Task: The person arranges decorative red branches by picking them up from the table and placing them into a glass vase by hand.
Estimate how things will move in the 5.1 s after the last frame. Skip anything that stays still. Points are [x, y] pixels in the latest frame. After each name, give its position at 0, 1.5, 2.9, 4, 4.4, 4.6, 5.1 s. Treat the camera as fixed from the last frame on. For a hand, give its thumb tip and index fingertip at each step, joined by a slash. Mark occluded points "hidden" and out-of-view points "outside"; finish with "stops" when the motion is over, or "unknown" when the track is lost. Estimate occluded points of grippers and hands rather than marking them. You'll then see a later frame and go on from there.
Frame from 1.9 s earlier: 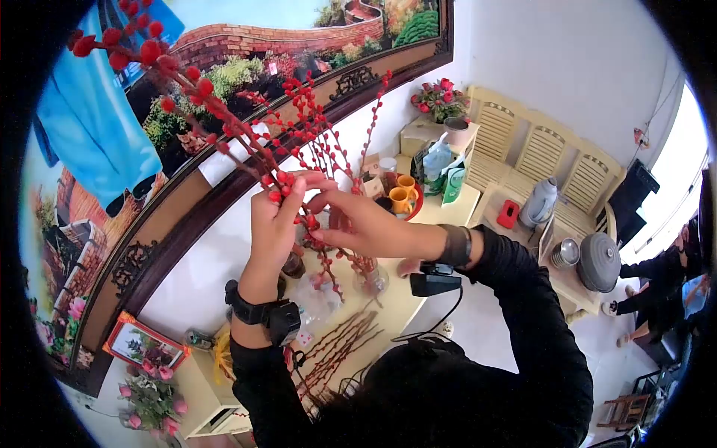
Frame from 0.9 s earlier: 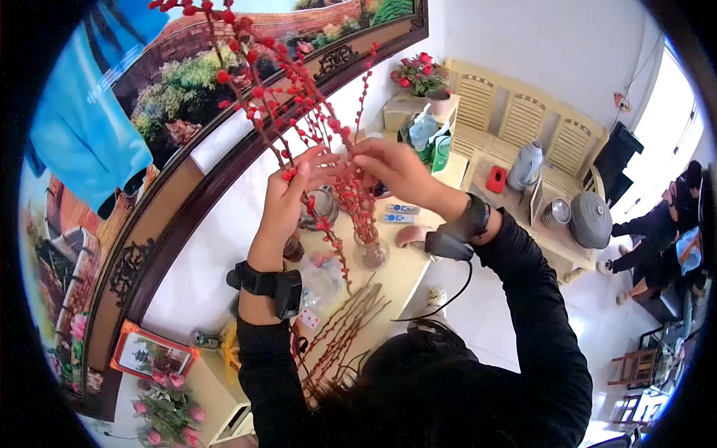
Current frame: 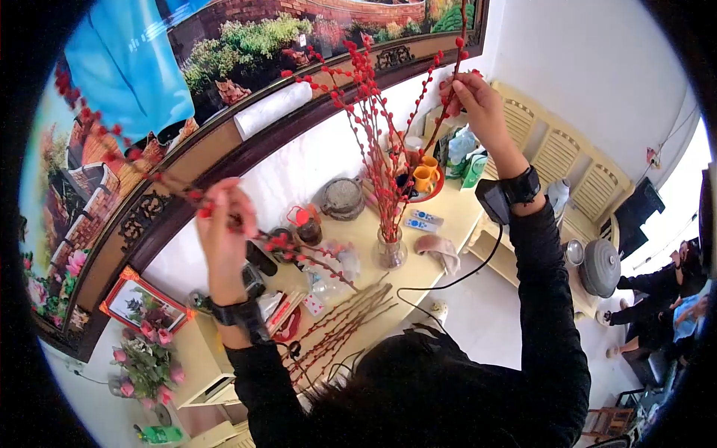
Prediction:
red berry branch: [448, 103] [374, 164] [376, 165] hidden hidden hidden hidden
red berry branch: [207, 205] [168, 262] [170, 274] [225, 232] [307, 196] [318, 192] [331, 164]
red berry branch: [205, 208] [167, 266] [169, 276] [223, 236] [306, 198] [316, 193] [327, 160]
left hand: [216, 191]/[236, 181] [170, 249]/[181, 236] [174, 260]/[182, 247] [233, 219]/[245, 213] [318, 184]/[330, 184] [331, 180]/[342, 179] [346, 172]/[346, 155]
right hand: [456, 83]/[448, 83] [372, 142]/[375, 141] [364, 179]/[365, 175] [362, 194]/[359, 179] [336, 228]/[328, 207] [343, 220]/[334, 204] [358, 208]/[354, 193]

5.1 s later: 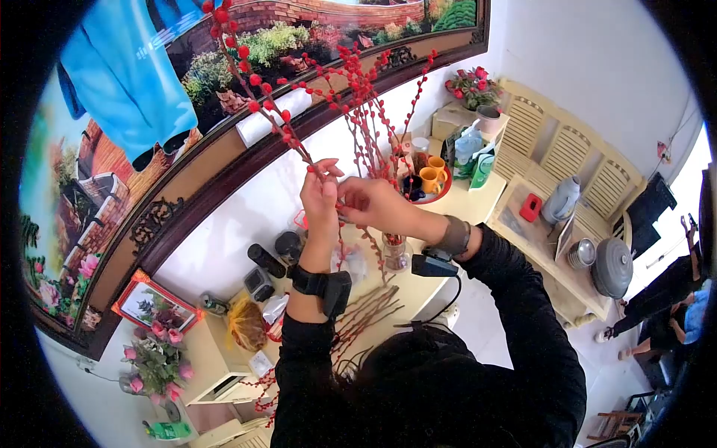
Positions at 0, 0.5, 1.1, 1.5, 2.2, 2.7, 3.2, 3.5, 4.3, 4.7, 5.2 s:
red berry branch: [317, 171] [368, 181] [444, 109] [428, 115] [396, 134] [389, 135] [386, 137] [387, 137] [389, 136] [376, 143] [384, 142]
red berry branch: [313, 168] [332, 166] [234, 150] [267, 133] [334, 126] [344, 115] [358, 128] [352, 145] [349, 153] [354, 151] [356, 159]
left hand: [330, 179]/[333, 162] [337, 169]/[353, 169] [235, 144]/[255, 125] [270, 127]/[290, 113] [341, 127]/[358, 124] [351, 115]/[361, 116] [370, 129]/[367, 135] [358, 149]/[357, 155] [356, 161]/[354, 169] [359, 157]/[357, 167] [372, 174]/[366, 167]
right hand: [346, 213]/[342, 199] [373, 193]/[373, 176] [442, 123]/[441, 112] [428, 131]/[428, 120] [401, 154]/[401, 145] [394, 162]/[396, 153] [389, 166]/[391, 155] [391, 164]/[393, 152] [391, 161]/[395, 151] [384, 171]/[386, 163] [390, 157]/[391, 149]

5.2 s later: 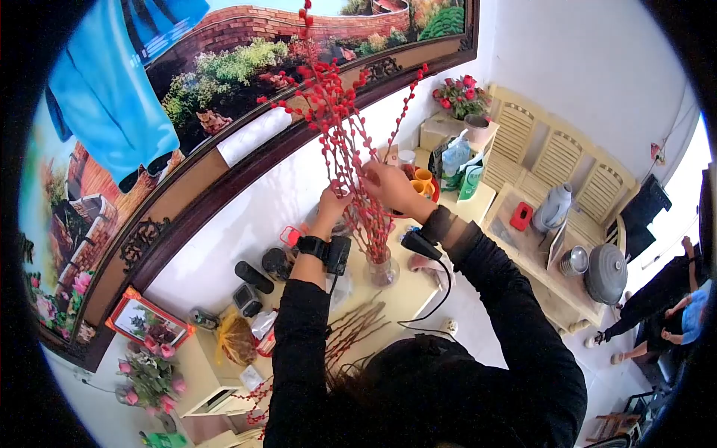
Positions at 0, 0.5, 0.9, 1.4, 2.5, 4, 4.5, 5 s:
red berry branch: [358, 166] [369, 160] [371, 155] [399, 145] [390, 151] hidden hidden hidden
left hand: [352, 195]/[346, 187] [345, 195]/[342, 197] [340, 198]/[338, 200] [352, 199]/[346, 201] [355, 192]/[355, 193] [345, 202]/[344, 201] [361, 218]/[347, 196] [353, 206]/[337, 196]
right hand: [366, 181]/[367, 173] [372, 173]/[373, 165] [374, 165]/[378, 158] [401, 149]/[402, 143] [395, 169]/[393, 159] [370, 215]/[374, 206] [373, 238]/[366, 209] [368, 234]/[360, 215]

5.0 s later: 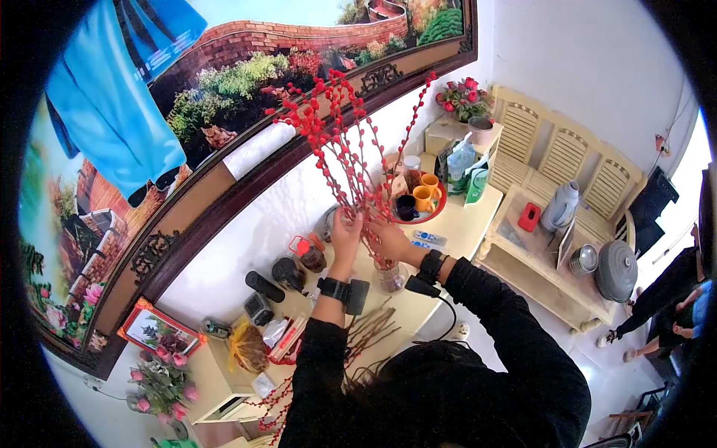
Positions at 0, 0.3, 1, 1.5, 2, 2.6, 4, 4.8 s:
bouquet of red berry branches: [356, 181] [357, 179] [355, 169] [356, 172] [357, 173] [353, 174] [364, 198] [364, 198]
left hand: [358, 216]/[342, 206] [360, 213]/[351, 210] [360, 199]/[333, 187] [342, 157]/[324, 149] [339, 152]/[336, 152] [312, 149]/[310, 145] [270, 343]/[277, 348] [323, 387]/[328, 388]
right hand: [374, 242]/[366, 224] [376, 222]/[372, 208] [370, 203]/[373, 198] [341, 149]/[339, 137] [341, 147]/[342, 147] [371, 131]/[372, 131] [465, 247]/[460, 251] [414, 277]/[417, 262]

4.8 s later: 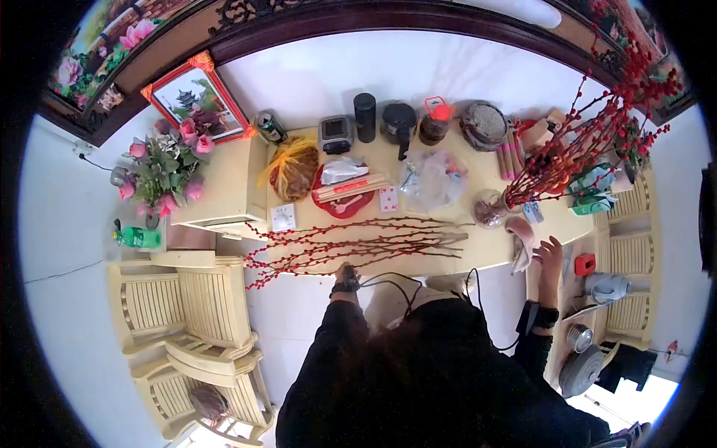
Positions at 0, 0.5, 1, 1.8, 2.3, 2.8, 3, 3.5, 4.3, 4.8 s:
pair of red berry branches: [356, 251] [356, 251] [356, 251] [353, 255] [354, 257] [354, 257] [353, 260] [350, 255] [318, 214] [325, 164]
left hand: [346, 259]/[349, 264] [338, 260]/[342, 261] [334, 245]/[339, 243] [335, 242]/[339, 240] [335, 259]/[339, 260] [336, 261]/[340, 258] [338, 263]/[342, 258] [340, 262]/[342, 259] [324, 222]/[326, 214] [395, 194]/[399, 176]
right hand: [543, 249]/[551, 236] [535, 245]/[541, 232] [541, 253]/[546, 242] [529, 245]/[533, 233] [532, 251]/[534, 239] [533, 255]/[536, 246] [532, 257]/[535, 247] [524, 247]/[525, 238] [521, 216]/[521, 205] [513, 242]/[519, 208]

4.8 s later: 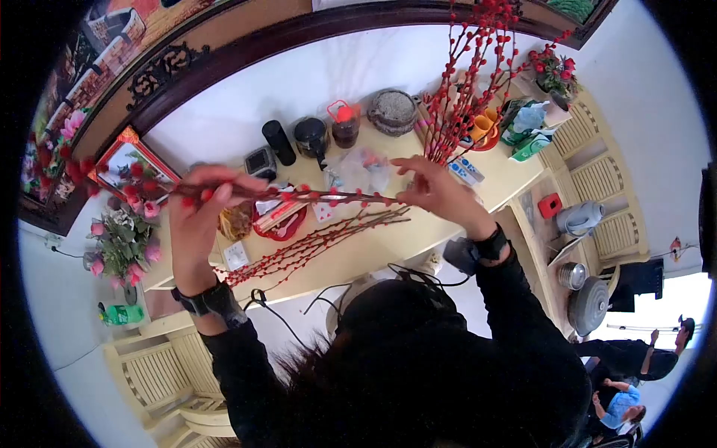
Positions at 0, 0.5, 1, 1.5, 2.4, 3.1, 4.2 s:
pair of red berry branches: [241, 193] [472, 102] [571, 123] [485, 76] [542, 107] [615, 169] [512, 203]
bouquet of red berry branches: [468, 84] [468, 84] [468, 84] [468, 84] [468, 84] [468, 84] [461, 70]
left hand: [228, 185]/[232, 172] [519, 133]/[524, 128] [489, 80]/[484, 46] [437, 179]/[424, 156] [464, 185]/[460, 164] [440, 154]/[417, 121] [481, 108]/[466, 70]
right hand: [402, 198]/[395, 164] [440, 173]/[439, 163] [509, 149]/[507, 142] [451, 150]/[449, 145] [564, 90]/[557, 130] [652, 146]/[646, 169] [494, 95]/[486, 92]

